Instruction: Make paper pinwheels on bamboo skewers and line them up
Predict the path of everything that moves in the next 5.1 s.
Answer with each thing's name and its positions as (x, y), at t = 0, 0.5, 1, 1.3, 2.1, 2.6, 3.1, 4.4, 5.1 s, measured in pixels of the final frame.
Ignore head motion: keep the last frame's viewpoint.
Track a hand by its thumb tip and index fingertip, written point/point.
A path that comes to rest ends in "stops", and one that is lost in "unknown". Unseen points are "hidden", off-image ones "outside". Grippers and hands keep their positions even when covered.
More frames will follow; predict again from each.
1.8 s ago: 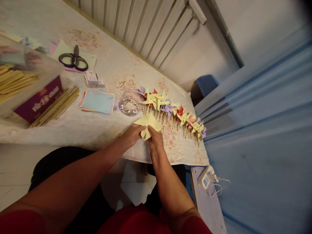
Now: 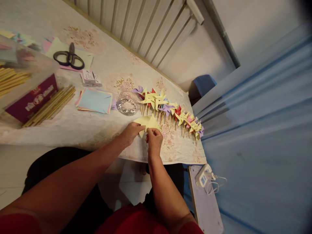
yellow paper pinwheel: (148, 124) (148, 124) (148, 124) (148, 124) (149, 131) (149, 135) (154, 129) (147, 125) (147, 125)
left hand: (147, 129)/(146, 131) (148, 128)/(147, 131) (149, 129)/(145, 131) (149, 128)/(146, 132) (148, 134)/(147, 135) (147, 138)/(151, 137) (148, 122)/(149, 126) (148, 126)/(146, 127) (146, 125)/(146, 124)
right hand: (148, 129)/(148, 132) (148, 128)/(148, 132) (148, 128)/(148, 132) (148, 128)/(148, 132) (152, 131)/(151, 131) (148, 136)/(147, 133) (154, 130)/(154, 125) (148, 126)/(148, 124) (152, 139)/(151, 135)

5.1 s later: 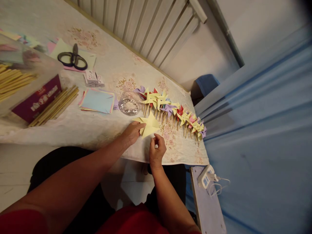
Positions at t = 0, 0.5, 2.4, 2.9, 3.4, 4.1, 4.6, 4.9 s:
yellow paper pinwheel: (149, 125) (149, 125) (151, 125) (151, 125) (152, 128) (151, 136) (151, 137) (153, 131)
right hand: (154, 139)/(153, 135) (149, 133)/(148, 134) (150, 129)/(149, 132) (151, 129)/(150, 132) (162, 128)/(161, 126) (152, 135)/(153, 133) (152, 136)/(152, 137) (154, 132)/(155, 133)

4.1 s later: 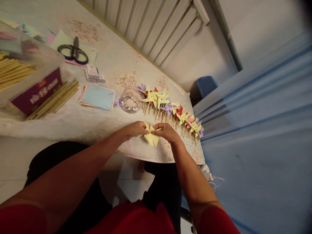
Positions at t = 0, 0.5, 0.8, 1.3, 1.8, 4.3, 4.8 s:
yellow paper pinwheel: (151, 134) (150, 135) (152, 129) (151, 124) (149, 124) (150, 121) (151, 121)
right hand: (151, 132)/(153, 131) (151, 134)/(152, 135) (154, 130)/(155, 131) (153, 124)/(153, 126) (151, 124)/(151, 127) stops

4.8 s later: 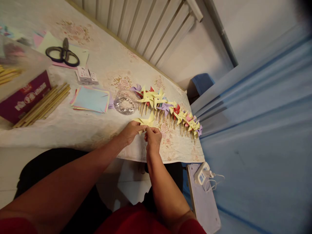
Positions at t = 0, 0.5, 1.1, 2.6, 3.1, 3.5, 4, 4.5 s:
yellow paper pinwheel: (148, 122) (147, 123) (139, 122) (138, 131) (141, 124) (142, 122) stops
left hand: (148, 128)/(144, 130) (148, 126)/(145, 127) (140, 125)/(138, 127) (137, 132)/(138, 132) (141, 126)/(141, 125) (142, 124)/(139, 125) stops
right hand: (147, 126)/(147, 132) (147, 126)/(147, 132) (147, 125)/(147, 128) (131, 100)/(129, 100) (156, 139)/(155, 141) (153, 141)/(150, 143) (155, 141)/(154, 143) (153, 142)/(149, 142)

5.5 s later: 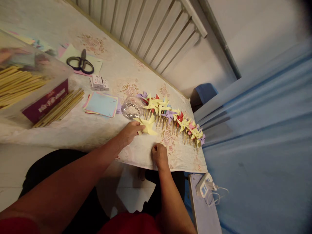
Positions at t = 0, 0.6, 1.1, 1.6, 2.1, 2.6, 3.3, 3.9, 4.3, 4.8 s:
right hand: (155, 148)/(152, 150) (154, 132)/(152, 134) (151, 131)/(149, 133) (150, 131)/(148, 133) (150, 131)/(149, 133) (150, 132)/(148, 134) (148, 130)/(147, 133) (148, 129)/(147, 132) stops

